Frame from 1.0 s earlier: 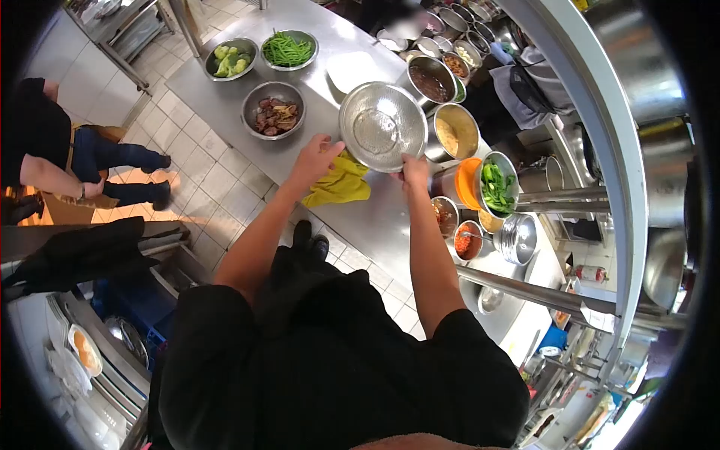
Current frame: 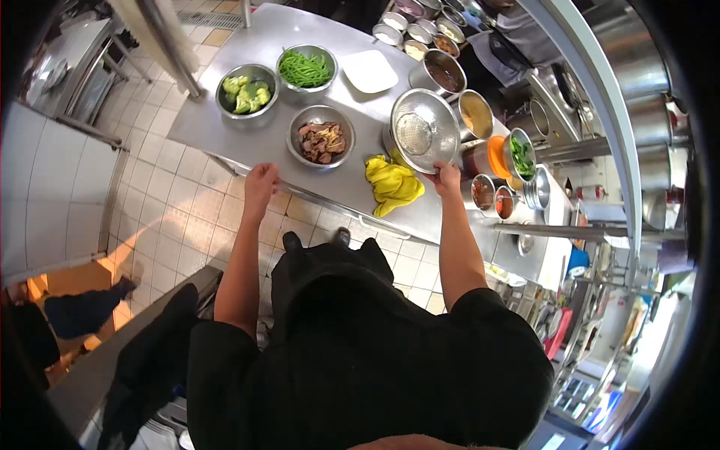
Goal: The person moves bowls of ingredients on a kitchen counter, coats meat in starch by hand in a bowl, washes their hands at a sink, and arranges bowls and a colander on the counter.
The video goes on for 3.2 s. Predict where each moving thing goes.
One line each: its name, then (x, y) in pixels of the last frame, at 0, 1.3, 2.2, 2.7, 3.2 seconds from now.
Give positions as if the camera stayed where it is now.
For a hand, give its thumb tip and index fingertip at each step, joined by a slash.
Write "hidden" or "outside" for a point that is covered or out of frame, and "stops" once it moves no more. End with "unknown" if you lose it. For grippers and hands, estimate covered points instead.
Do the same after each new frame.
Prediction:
steel colander: (425, 130) (412, 110) (156, 134) (88, 114) (63, 80)
steel bowl of green beans: (306, 69) (300, 48) (288, 47) (288, 47) hidden
left hand: (275, 166)/(277, 169) (307, 73)/(301, 76) (107, 188)/(122, 169) (79, 150)/(79, 145) (54, 107)/(55, 106)
right hand: (437, 162)/(440, 157) (428, 137)/(435, 130) (211, 140)/(212, 115) (105, 97)/(105, 90) (81, 53)/(83, 57)

